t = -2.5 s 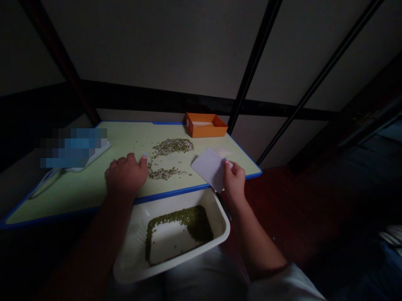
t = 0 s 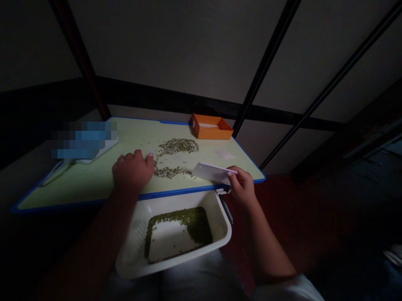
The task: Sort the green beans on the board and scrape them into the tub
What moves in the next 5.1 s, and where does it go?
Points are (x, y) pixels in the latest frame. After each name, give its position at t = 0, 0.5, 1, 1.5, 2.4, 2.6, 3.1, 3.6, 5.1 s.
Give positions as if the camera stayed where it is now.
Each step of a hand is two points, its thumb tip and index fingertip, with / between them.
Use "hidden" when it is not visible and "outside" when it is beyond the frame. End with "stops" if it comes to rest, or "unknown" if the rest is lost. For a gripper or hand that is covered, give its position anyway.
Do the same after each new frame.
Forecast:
white plastic scraper: (213, 173) (202, 175) (199, 186) (209, 187) (197, 186) (199, 184) (194, 182) (204, 167) (193, 157)
right hand: (225, 171)/(224, 178) (215, 171)/(213, 179) (217, 180)/(214, 189) (221, 192)/(212, 195) (204, 199)/(199, 190) (205, 198)/(199, 189) (201, 196)/(196, 186) (210, 178)/(205, 169) (202, 146)/(205, 154)

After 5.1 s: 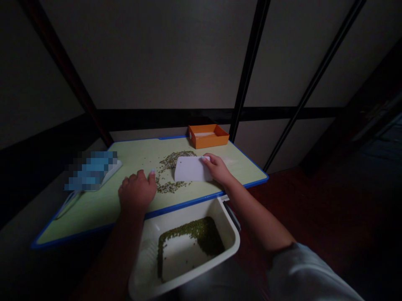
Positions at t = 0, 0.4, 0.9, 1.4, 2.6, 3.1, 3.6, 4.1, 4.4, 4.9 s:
white plastic scraper: (192, 169) (201, 167) (208, 171) (207, 180) (201, 171) (199, 168) (207, 171) (213, 174) (211, 176) (212, 184)
right hand: (199, 157)/(204, 164) (210, 153)/(214, 162) (214, 158)/(220, 165) (210, 166)/(217, 173) (211, 157)/(214, 165) (204, 156)/(209, 164) (215, 156)/(220, 166) (219, 160)/(224, 169) (219, 162)/(224, 170) (218, 167)/(224, 175)

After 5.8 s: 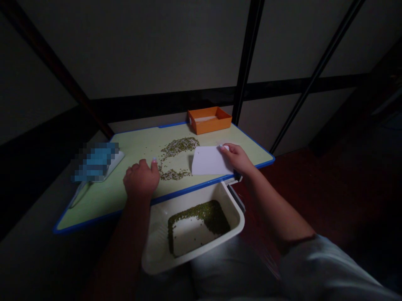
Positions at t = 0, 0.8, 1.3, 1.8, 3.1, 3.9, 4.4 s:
white plastic scraper: (210, 161) (208, 162) (207, 163) (201, 163) (198, 164) (194, 170) (193, 171)
right hand: (218, 146)/(223, 155) (215, 146)/(221, 155) (213, 148)/(221, 156) (206, 148)/(214, 157) (203, 148)/(211, 157) (196, 154)/(207, 161) (199, 155)/(209, 163)

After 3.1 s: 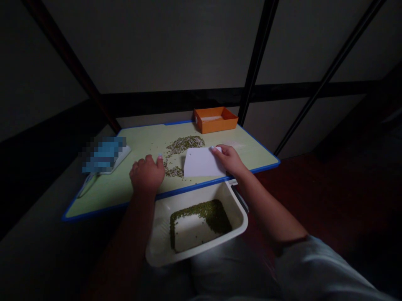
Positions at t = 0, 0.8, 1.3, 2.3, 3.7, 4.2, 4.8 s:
white plastic scraper: (203, 162) (199, 168) (199, 169) (214, 159) (217, 154) (219, 155) (219, 162)
right hand: (209, 147)/(216, 156) (202, 152)/(212, 160) (206, 154)/(214, 162) (224, 145)/(230, 157) (227, 142)/(230, 152) (227, 141)/(233, 151) (228, 147)/(235, 159)

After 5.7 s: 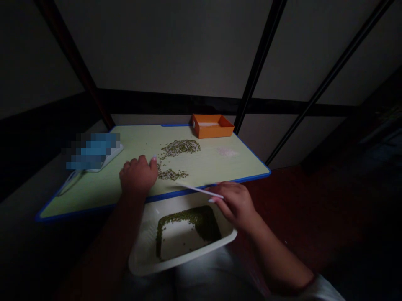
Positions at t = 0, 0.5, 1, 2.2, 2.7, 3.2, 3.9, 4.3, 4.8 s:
white plastic scraper: (201, 190) (198, 184) (203, 185) (203, 175) (218, 160) (212, 165) (204, 154) (199, 163) (217, 165)
right hand: (211, 196)/(205, 196) (204, 197)/(201, 188) (211, 195)/(206, 188) (209, 186)/(206, 180) (225, 169)/(220, 163) (220, 172)/(216, 168) (213, 151)/(212, 157) (210, 158)/(210, 164) (229, 162)/(228, 170)

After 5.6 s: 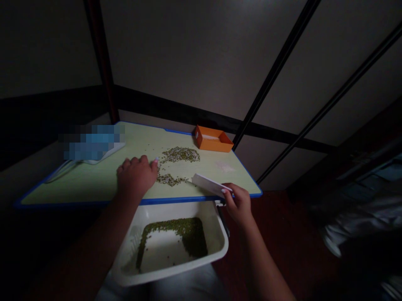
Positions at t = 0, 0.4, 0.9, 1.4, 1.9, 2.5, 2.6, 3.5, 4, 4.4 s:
white plastic scraper: (212, 186) (203, 185) (193, 189) (197, 189) (200, 188) (200, 188) (202, 186) (215, 170) (210, 170) (211, 172)
right hand: (222, 188)/(215, 192) (213, 190)/(206, 192) (201, 202)/(197, 197) (205, 202)/(201, 197) (206, 200)/(203, 195) (209, 199)/(204, 194) (211, 196)/(206, 191) (232, 165)/(226, 170) (224, 161)/(220, 168) (224, 163)/(221, 170)

